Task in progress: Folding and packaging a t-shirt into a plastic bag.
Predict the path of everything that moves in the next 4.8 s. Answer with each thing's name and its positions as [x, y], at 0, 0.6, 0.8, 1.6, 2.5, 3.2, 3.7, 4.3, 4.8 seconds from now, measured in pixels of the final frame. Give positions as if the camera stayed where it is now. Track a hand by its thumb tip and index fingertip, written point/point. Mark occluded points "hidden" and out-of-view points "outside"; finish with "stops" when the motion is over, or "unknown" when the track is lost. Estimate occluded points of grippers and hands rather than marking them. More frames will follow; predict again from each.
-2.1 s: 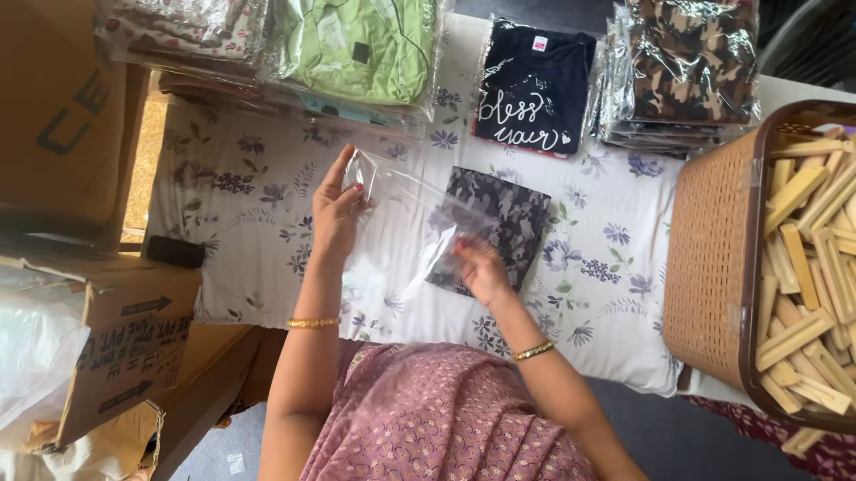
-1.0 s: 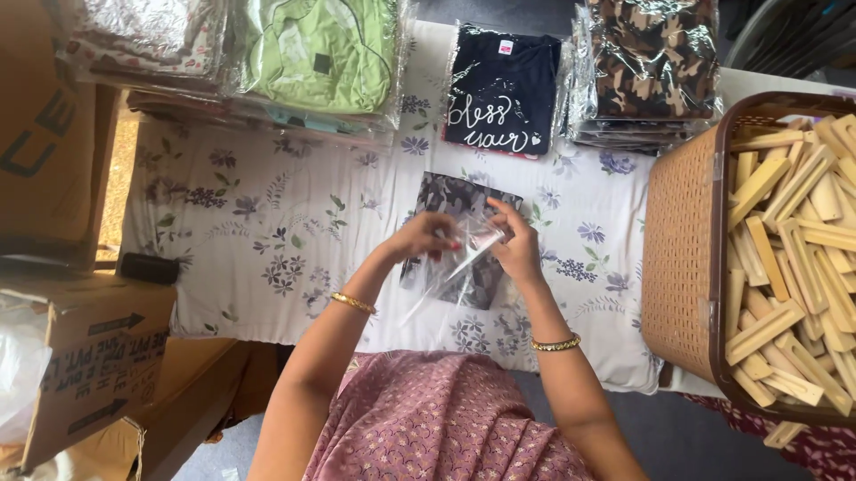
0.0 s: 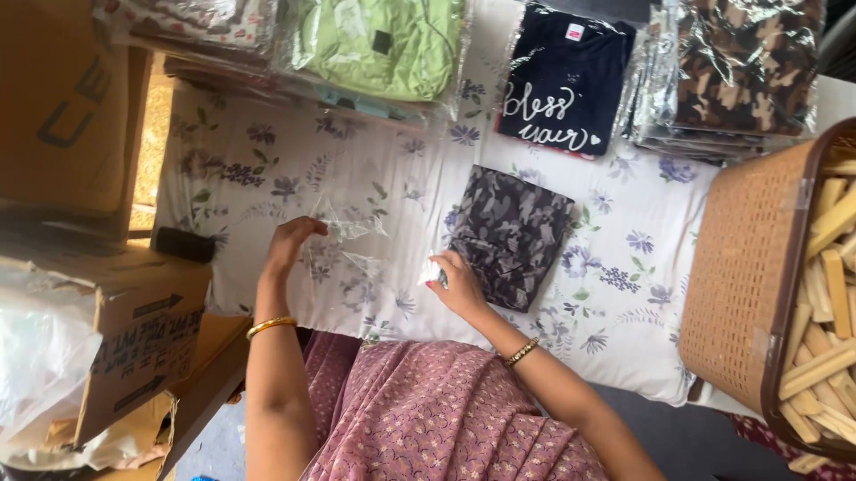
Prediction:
clear plastic bag: [374, 240] [396, 207] [397, 194] [414, 186] [403, 186] [396, 194] [388, 184] [428, 182] [395, 218]
grey camouflage folded garment: [510, 237] [510, 237] [509, 241] [542, 238] [561, 228] [531, 262] [497, 268] [455, 217] [518, 189]
left hand: [312, 226]/[322, 230] [435, 273]/[436, 230] [436, 256]/[437, 218] [439, 241]/[464, 210] [450, 248]/[453, 233] [452, 241]/[454, 230] [444, 206]/[458, 173] [432, 218]/[433, 214] [410, 292]/[410, 281]
right hand: [426, 286]/[427, 264] [482, 228]/[479, 213] [529, 247]/[553, 230] [565, 266]/[572, 244] [579, 276]/[586, 239] [548, 304]/[562, 274] [519, 315]/[534, 281] [471, 247]/[477, 220] [530, 226]/[546, 195]

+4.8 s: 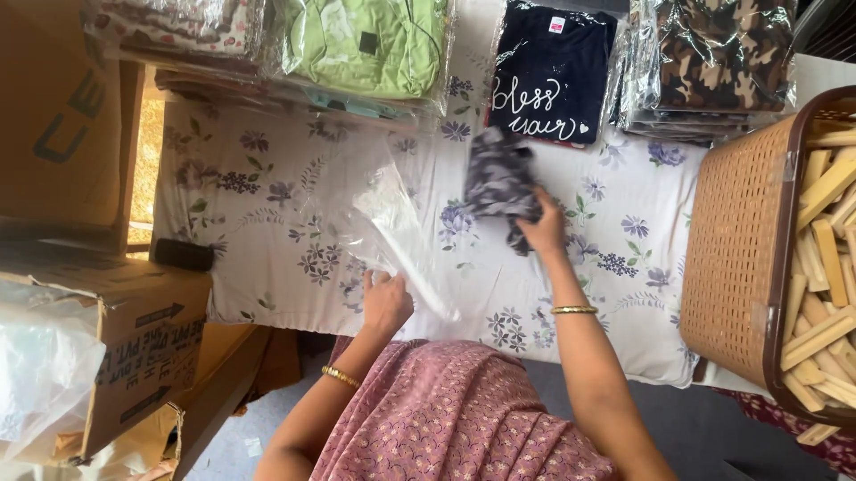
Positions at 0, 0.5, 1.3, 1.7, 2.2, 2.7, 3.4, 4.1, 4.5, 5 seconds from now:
clear plastic bag: [381, 220] [377, 205] [389, 231] [380, 237] [381, 233] [416, 210] [399, 206] [372, 200] [372, 207] [375, 210]
grey camouflage folded garment: [502, 183] [543, 207] [526, 225] [495, 262] [481, 278] [479, 249] [455, 236] [399, 210] [401, 221] [417, 224]
left hand: [402, 293]/[401, 282] [426, 264]/[417, 265] [445, 256]/[439, 254] [426, 242]/[449, 234] [443, 243]/[464, 226] [460, 285]/[477, 238] [453, 265]/[479, 231] [436, 274]/[461, 234] [434, 308]/[456, 285] [436, 299]/[448, 287]
right hand: [515, 219]/[529, 187] [560, 258]/[582, 219] [539, 264]/[555, 235] [516, 294]/[521, 260] [496, 296]/[487, 266] [498, 268]/[495, 263] [493, 276]/[476, 253] [416, 249]/[414, 231] [442, 250]/[454, 213] [465, 246]/[464, 241]

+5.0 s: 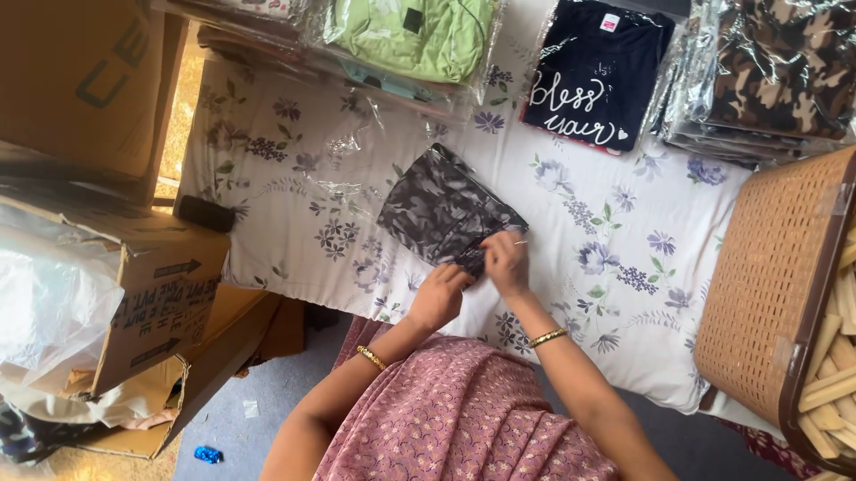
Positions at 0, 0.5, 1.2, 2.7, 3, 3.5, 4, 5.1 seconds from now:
grey camouflage folded garment: [448, 214] [452, 211] [467, 207] [434, 210] [433, 208] [428, 205] [430, 201] [424, 210]
left hand: [456, 291]/[470, 280] [443, 261]/[450, 231] [434, 267]/[444, 236] [444, 295]/[468, 274] [450, 282]/[460, 274] [450, 279]/[457, 270] [458, 262]/[458, 262] [457, 246]/[465, 231]
right hand: [492, 242]/[492, 237] [434, 243]/[428, 215] [408, 220]/[401, 203] [488, 230]/[507, 203] [485, 232]/[505, 219] [489, 238]/[498, 229] [461, 284]/[462, 236] [472, 266]/[471, 255]

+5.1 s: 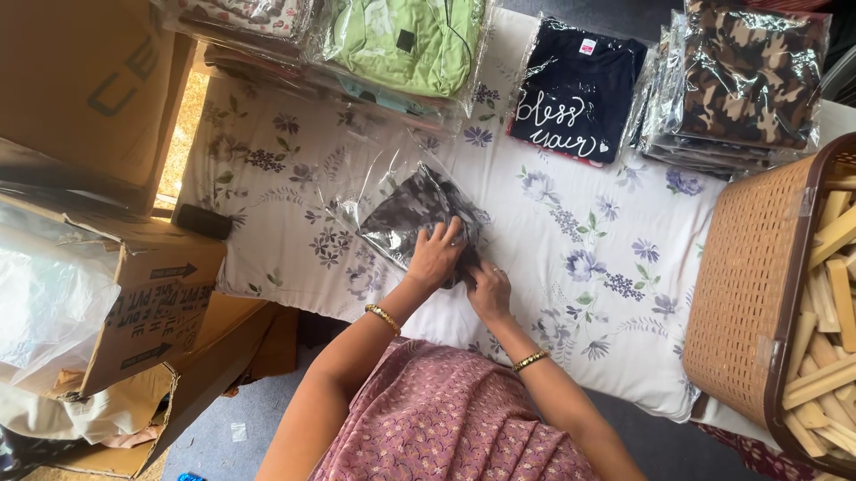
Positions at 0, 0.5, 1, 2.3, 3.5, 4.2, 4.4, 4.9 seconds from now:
clear plastic bag: [404, 207] [415, 217] [411, 219] [415, 204] [415, 219] [448, 228] [509, 225] [526, 216]
grey camouflage folded garment: [420, 222] [419, 225] [404, 217] [414, 214] [412, 219] [448, 228] [509, 225] [526, 213]
left hand: [453, 255]/[460, 241] [459, 278]/[477, 243] [467, 282]/[487, 246] [466, 284]/[487, 254] [391, 261]/[366, 236] [419, 262]/[401, 246] [469, 241]/[459, 218] [457, 257]/[457, 229]
right hand: [468, 275]/[467, 265] [468, 279]/[468, 267] [446, 266]/[443, 248] [393, 211]/[389, 173] [459, 254]/[462, 225] [522, 277]/[520, 275] [549, 302]/[549, 302] [556, 291]/[567, 276]

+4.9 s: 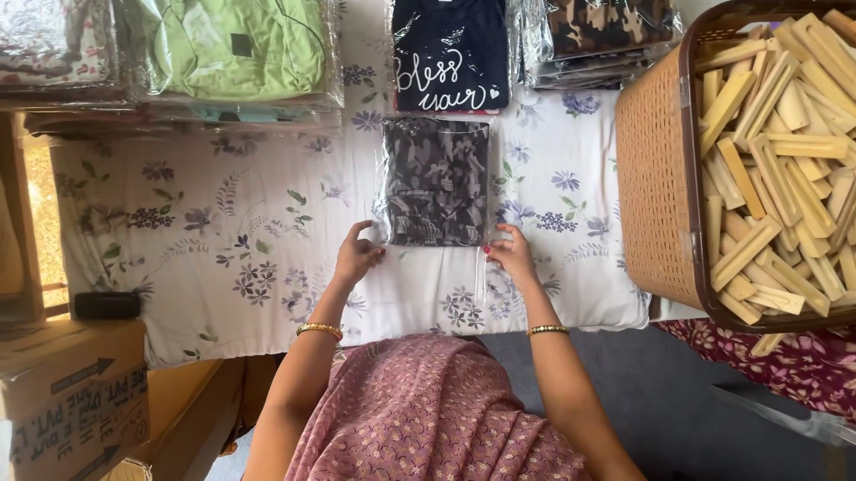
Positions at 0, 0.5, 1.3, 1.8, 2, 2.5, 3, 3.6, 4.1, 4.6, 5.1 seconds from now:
clear plastic bag: [435, 184] [438, 179] [437, 203] [433, 204] [434, 204] [435, 210] [435, 206] [431, 209] [427, 208] [427, 206] [440, 206]
grey camouflage folded garment: [435, 182] [438, 176] [437, 202] [433, 204] [434, 204] [435, 210] [435, 206] [431, 209] [427, 208] [427, 206] [440, 206]
left hand: [382, 250]/[373, 222] [380, 236]/[370, 203] [378, 261]/[378, 262] [373, 228]/[363, 223] [387, 234]/[372, 202] [386, 222]/[367, 208] [373, 228]/[361, 204] [434, 194]/[436, 161] [430, 191]/[432, 160] [429, 190]/[433, 158] [382, 247]/[362, 238]
right hand: [489, 248]/[496, 229] [489, 242]/[497, 205] [500, 258]/[498, 258] [483, 225]/[485, 222] [473, 233]/[485, 206] [473, 226]/[477, 219] [473, 231]/[493, 212] [432, 214]/[443, 178] [431, 214]/[440, 178] [430, 210]/[439, 175] [502, 270]/[502, 264]

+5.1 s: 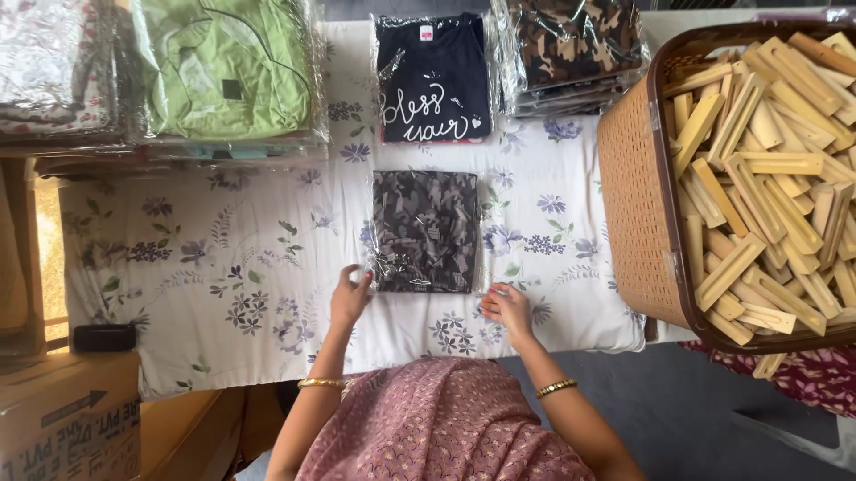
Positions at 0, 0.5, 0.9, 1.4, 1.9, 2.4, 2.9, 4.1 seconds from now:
clear plastic bag: [425, 232] [428, 236] [432, 239] [436, 216] [443, 156] outside [549, 5] outside
grey camouflage folded garment: [425, 232] [428, 236] [432, 239] [436, 216] [443, 156] outside [549, 5] outside
left hand: [370, 275]/[351, 268] [386, 266]/[371, 251] [394, 275]/[370, 236] [396, 259]/[390, 224] [410, 211]/[399, 175] [507, 42]/[510, 1] [517, 45]/[491, 3] [199, 176]/[179, 125]
right hand: [490, 293]/[491, 286] [475, 266]/[473, 272] [471, 266]/[484, 248] [476, 250]/[480, 236] [503, 197]/[506, 173] [614, 22]/outside [599, 60]/[610, 38] [451, 258]/[456, 212]

